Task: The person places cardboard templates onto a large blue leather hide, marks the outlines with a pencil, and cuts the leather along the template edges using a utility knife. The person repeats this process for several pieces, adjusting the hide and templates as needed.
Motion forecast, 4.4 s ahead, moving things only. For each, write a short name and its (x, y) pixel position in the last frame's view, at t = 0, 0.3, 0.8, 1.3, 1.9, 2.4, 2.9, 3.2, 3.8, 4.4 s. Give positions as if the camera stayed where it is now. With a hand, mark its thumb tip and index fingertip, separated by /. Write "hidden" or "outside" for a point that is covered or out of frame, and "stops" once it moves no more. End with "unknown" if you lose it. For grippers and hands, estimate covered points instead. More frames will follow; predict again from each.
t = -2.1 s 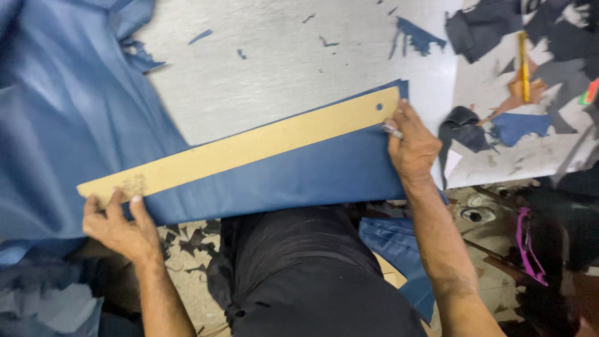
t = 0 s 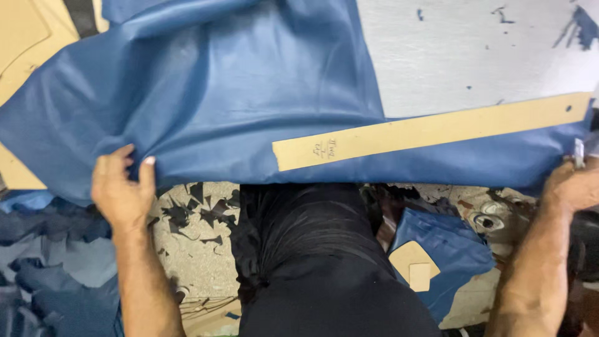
long tan cardboard template: (435, 128) (420, 128) (403, 120) (343, 114) (302, 115) (384, 121) (364, 115) (370, 118) (371, 126) (358, 135)
large blue leather hide: (262, 89) (261, 79) (213, 68) (228, 46) (228, 46) (228, 46) (149, 92) (158, 84) (193, 79) (193, 79)
slim metal cutting knife: (578, 154) (537, 131) (496, 138) (550, 145) (564, 143) (548, 145) (508, 134) (519, 141) (510, 141) (504, 160)
left hand: (144, 159)/(128, 150) (157, 68)/(93, 33) (71, 32)/(48, 27) (263, 133)/(237, 107) (258, 125)/(227, 103) (250, 140)/(219, 119) (165, 186)/(177, 191) (176, 186)/(183, 191) (242, 151)/(207, 137) (242, 162)/(209, 146)
right hand: (579, 166)/(587, 165) (528, 136)/(551, 122) (491, 141)/(516, 128) (539, 138)/(554, 135) (556, 140)/(565, 140) (540, 137)/(562, 125) (493, 135)/(504, 129) (503, 143)/(509, 147) (500, 133)/(517, 119) (502, 153)/(524, 138)

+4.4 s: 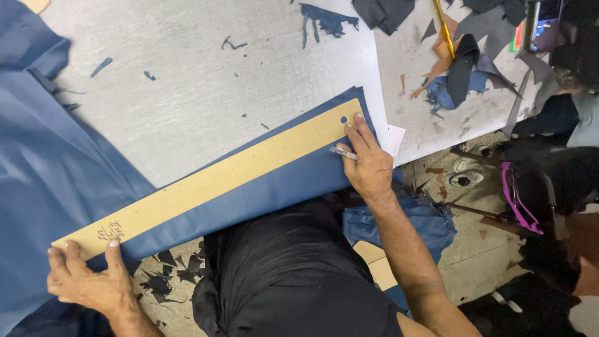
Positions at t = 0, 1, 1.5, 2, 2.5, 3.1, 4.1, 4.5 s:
long tan cardboard template: (213, 180) (228, 166) (238, 160) stops
slim metal cutting knife: (346, 154) (358, 138) (374, 122) (251, 129) (58, 224) (220, 156) (414, 80) (407, 95)
left hand: (119, 247)/(79, 246) (156, 242)/(113, 226) (173, 241)/(139, 216) (175, 242)/(138, 213) (175, 242)/(153, 216) (148, 252)/(128, 226) (287, 182)/(268, 152) (380, 127)/(388, 90)
right hand: (343, 146)/(353, 127) (351, 135)/(356, 119) (359, 119)/(364, 103) (259, 136)/(237, 120) (85, 226)/(49, 220) (235, 174)/(204, 158) (422, 83)/(415, 77) (406, 100)/(407, 86)

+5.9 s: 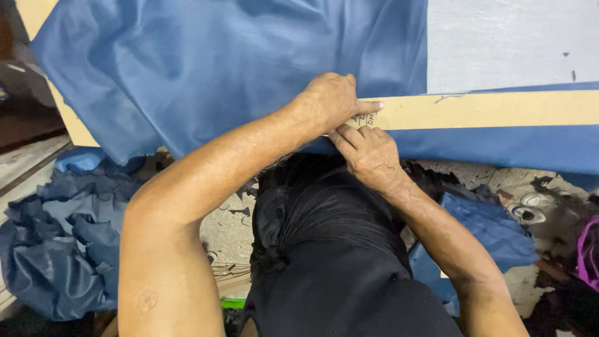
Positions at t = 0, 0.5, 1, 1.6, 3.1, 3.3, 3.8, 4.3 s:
slim metal cutting knife: (351, 139) (350, 137) (413, 125) (497, 132) (406, 161) (339, 151) (314, 137) (311, 144)
left hand: (343, 119)/(382, 107) (332, 123)/(380, 106) (338, 109)/(378, 99) (471, 116)/(508, 107) (235, 111)/(200, 73) (233, 108)/(198, 72) (230, 107)/(194, 71) (229, 106)/(193, 68)
right hand: (347, 151)/(332, 132) (346, 146)/(330, 128) (392, 140)/(380, 120) (466, 147)/(460, 130) (387, 160)/(386, 125) (327, 155)/(321, 106) (307, 140)/(307, 91) (303, 142)/(310, 93)

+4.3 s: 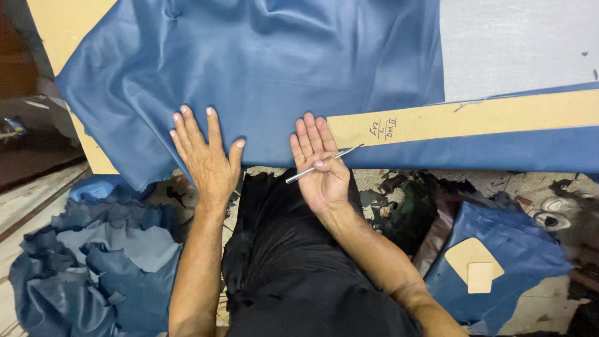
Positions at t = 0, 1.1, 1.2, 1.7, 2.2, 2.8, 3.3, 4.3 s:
long tan cardboard template: (482, 117) (463, 105) (443, 108) (441, 110) (419, 132) (432, 125) (444, 105) (440, 103)
slim metal cutting knife: (324, 164) (421, 147) (410, 151) outside outside outside outside outside
left hand: (244, 138)/(210, 108) (290, 156)/(282, 132) (297, 156)/(288, 134) (295, 147)/(290, 132) (287, 150)/(286, 142) (278, 163)/(272, 146) (280, 143)/(273, 127) (278, 143)/(273, 127)
right hand: (317, 163)/(317, 116) (409, 140)/(432, 120) (399, 139)/(422, 119) outside outside outside outside outside

